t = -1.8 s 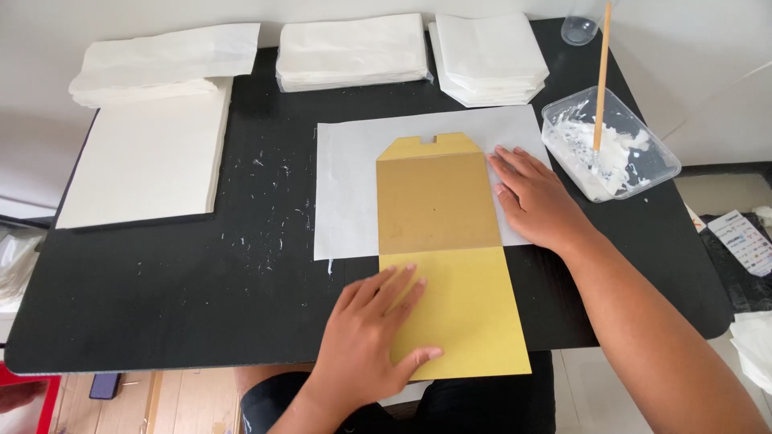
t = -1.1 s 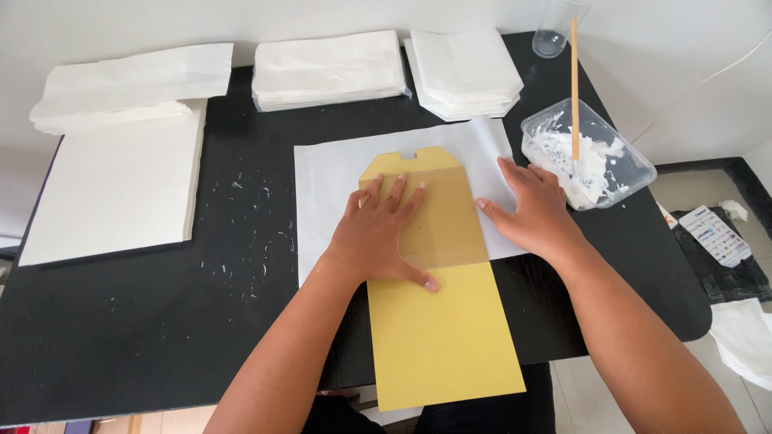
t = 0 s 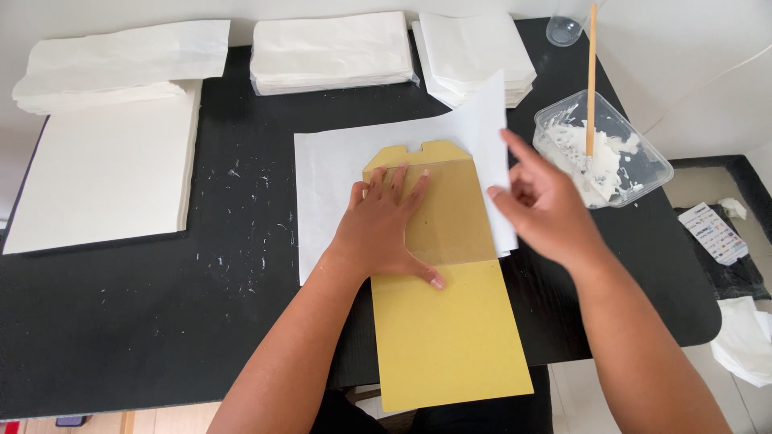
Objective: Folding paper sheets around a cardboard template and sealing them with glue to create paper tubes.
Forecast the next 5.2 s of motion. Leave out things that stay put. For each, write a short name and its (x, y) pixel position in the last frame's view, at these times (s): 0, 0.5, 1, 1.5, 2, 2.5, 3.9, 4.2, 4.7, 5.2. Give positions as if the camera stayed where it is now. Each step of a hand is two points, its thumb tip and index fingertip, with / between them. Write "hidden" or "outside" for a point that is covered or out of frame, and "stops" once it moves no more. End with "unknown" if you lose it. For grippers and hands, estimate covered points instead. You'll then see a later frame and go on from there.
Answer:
left hand: (445, 287)/(428, 179) (447, 294)/(433, 177) (450, 291)/(436, 201) (447, 288)/(429, 208) (501, 247)/(502, 199) (488, 183)/(468, 131) (435, 188)/(407, 164) (425, 185)/(392, 140) (419, 189)/(405, 145) (478, 220)/(484, 179)
right hand: (495, 195)/(506, 134) (440, 226)/(434, 167) (474, 230)/(482, 167) (454, 289)/(466, 253) (452, 289)/(460, 262) (456, 291)/(461, 256) (459, 285)/(489, 236) (459, 283)/(489, 233) (463, 280)/(486, 234) (464, 283)/(477, 248)

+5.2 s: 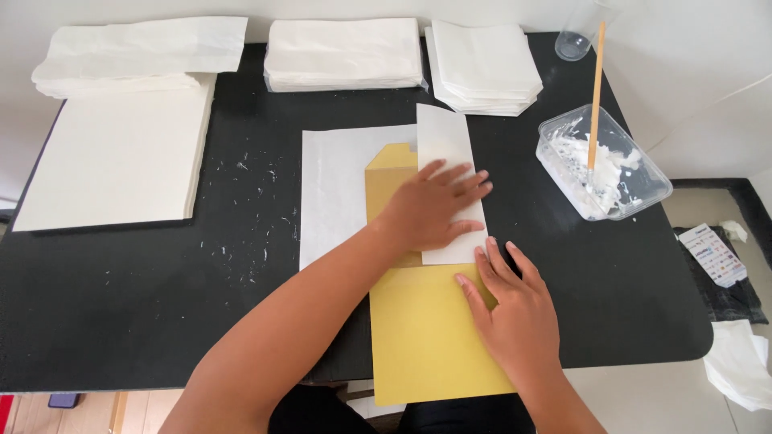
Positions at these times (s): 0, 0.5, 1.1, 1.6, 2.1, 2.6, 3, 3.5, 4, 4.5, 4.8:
white paper sheet: (405, 190) (404, 193) (404, 193) (396, 196) (395, 193) (396, 192) (408, 190) (424, 192) stops
left hand: (480, 224)/(488, 185) (478, 167)/(475, 120) (481, 187)/(480, 131) (320, 152)/(297, 125) (321, 142)/(288, 102) (324, 160)/(326, 164) (348, 174)/(355, 161) (379, 187)/(374, 161) (388, 247)/(394, 193) (418, 261)/(407, 212) (422, 255)/(409, 206)
right hand: (463, 284)/(477, 251) (460, 286)/(475, 252) (462, 285)/(477, 251) (464, 284)/(480, 252) (462, 286)/(474, 256) (437, 258)/(447, 210) (428, 260)/(434, 209) (435, 211)/(423, 190) (441, 212)/(428, 193) (436, 217)/(428, 192) (436, 220)/(429, 192)

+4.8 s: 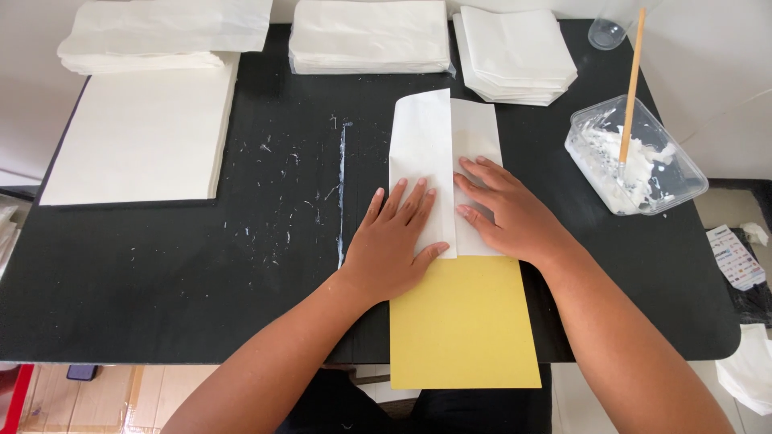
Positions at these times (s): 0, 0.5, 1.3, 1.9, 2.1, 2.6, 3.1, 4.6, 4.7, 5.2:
white paper sheet: (451, 177) (452, 177) (449, 177) (445, 182) (445, 182) (445, 179) (449, 181) (465, 201) stops
yellow cardboard template: (455, 265) (456, 265) (456, 267) (453, 267) (452, 266) (449, 267) (456, 269) (481, 294) stops
left hand: (447, 244)/(434, 194) (452, 236)/(442, 190) (452, 242)/(438, 193) (449, 240)/(435, 190) (447, 240)/(434, 191) (446, 235)/(436, 191) (447, 236)/(437, 188) (412, 133)/(413, 139) (413, 131)/(415, 138) (419, 133)/(419, 137)
right hand: (461, 209)/(454, 180) (459, 212)/(455, 180) (439, 199)/(426, 171) (393, 148)/(380, 134) (386, 136)/(376, 123) (444, 184)/(434, 161) (444, 296)/(451, 237) (476, 330)/(470, 277) (477, 329)/(475, 273) (479, 331)/(476, 268)

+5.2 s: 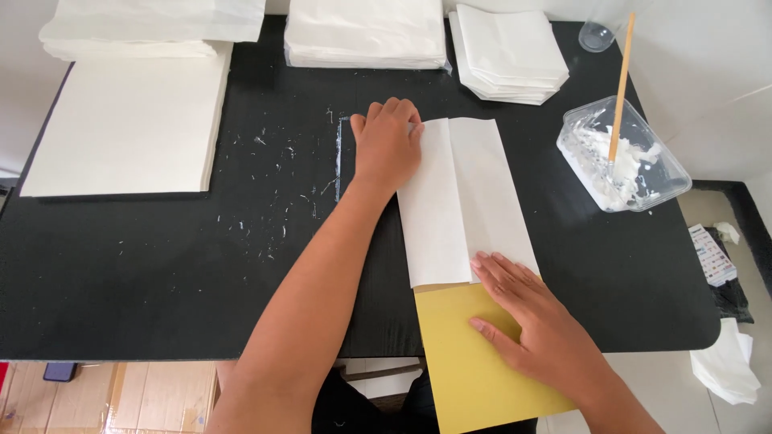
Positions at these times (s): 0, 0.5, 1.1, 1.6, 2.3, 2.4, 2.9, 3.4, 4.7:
left hand: (414, 129)/(414, 133) (401, 135)/(412, 135) (383, 173)/(398, 155) (437, 288)/(437, 235) (444, 282)/(429, 228) (429, 279)/(425, 226) (431, 274)/(443, 256) (461, 304)/(460, 254) (458, 307)/(460, 255)
right hand: (475, 323)/(471, 262) (474, 324)/(469, 263) (478, 325)/(465, 273) (477, 329)/(477, 263) (473, 327)/(485, 255) (470, 323)/(482, 253) (466, 314)/(477, 251) (467, 316)/(478, 251) (476, 158)/(468, 125)

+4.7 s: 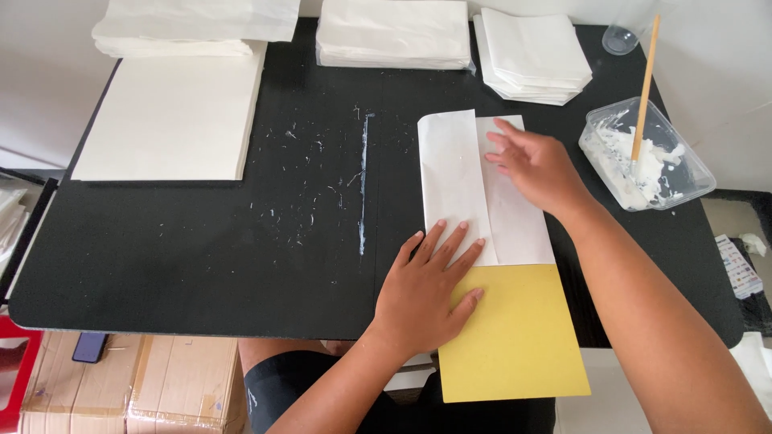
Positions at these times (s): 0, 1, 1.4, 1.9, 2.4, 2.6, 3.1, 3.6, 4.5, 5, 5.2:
left hand: (479, 292)/(481, 244) (478, 293)/(481, 245) (478, 293)/(481, 245) (478, 289)/(479, 238) (479, 290)/(480, 239) (478, 291)/(480, 240) (477, 288)/(473, 237) (478, 290)/(479, 239) (479, 289)/(479, 239) (471, 274)/(482, 246) (476, 272)/(482, 247)
right hand: (499, 151)/(492, 120) (468, 160)/(454, 134) (422, 173)/(422, 148) (419, 149)/(420, 122) (407, 140)/(412, 120) (403, 130)/(408, 109) (404, 222)/(417, 192) (400, 139)/(412, 125) (484, 207)/(474, 183) (499, 198)/(492, 168) (500, 203)/(498, 167)

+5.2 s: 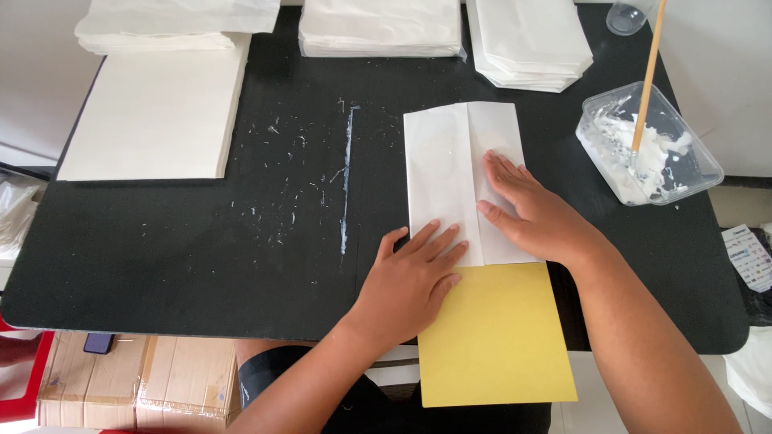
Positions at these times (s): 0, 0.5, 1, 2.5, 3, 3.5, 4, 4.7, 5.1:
white paper sheet: (470, 182) (473, 183) (473, 187) (477, 183) (473, 186) (473, 185) (497, 190) (526, 196) (522, 193)
yellow cardboard template: (480, 272) (482, 273) (481, 273) (484, 272) (482, 273) (481, 274) (499, 278) (534, 288) (528, 284)
left hand: (458, 274)/(466, 247) (463, 213)/(467, 175) (475, 172)/(477, 138) (471, 160)/(467, 120) (469, 161)/(465, 122) (468, 161)/(464, 121) (499, 166)/(494, 123) (517, 166)/(516, 131) (524, 175)/(520, 131)
right hand: (485, 201)/(486, 162) (471, 223)/(491, 163) (472, 222)/(491, 165) (459, 295)/(457, 234) (506, 312)/(512, 263) (485, 315)/(483, 255) (541, 322)/(545, 264) (538, 318)/(542, 269) (527, 311)/(533, 264)

